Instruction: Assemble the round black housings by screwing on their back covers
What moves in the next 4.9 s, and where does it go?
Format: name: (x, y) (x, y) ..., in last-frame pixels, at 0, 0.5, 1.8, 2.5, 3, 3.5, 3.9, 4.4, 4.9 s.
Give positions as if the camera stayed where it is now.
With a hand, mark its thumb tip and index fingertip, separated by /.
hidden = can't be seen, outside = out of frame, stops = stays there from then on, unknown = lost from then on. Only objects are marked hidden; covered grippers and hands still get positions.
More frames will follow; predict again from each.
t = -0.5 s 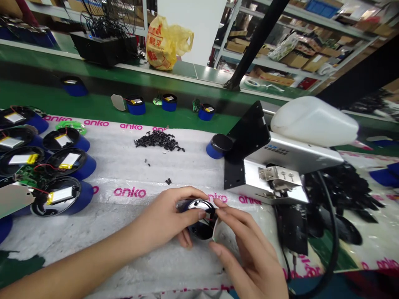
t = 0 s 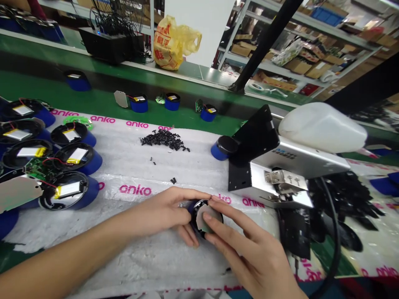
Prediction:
round black back cover: hidden hidden hidden hidden (254, 239) (233, 227) (248, 235) (264, 245) (243, 232)
left hand: (193, 224)/(221, 200) (205, 211)/(214, 198) (222, 222)/(211, 204) unknown
right hand: (218, 234)/(205, 216) (219, 229)/(202, 216) (291, 250)/(278, 230) (394, 281)/(385, 284) (267, 266)/(249, 236) (216, 248)/(225, 203) (222, 233)/(248, 232) (296, 275)/(267, 208) (231, 249)/(246, 214)

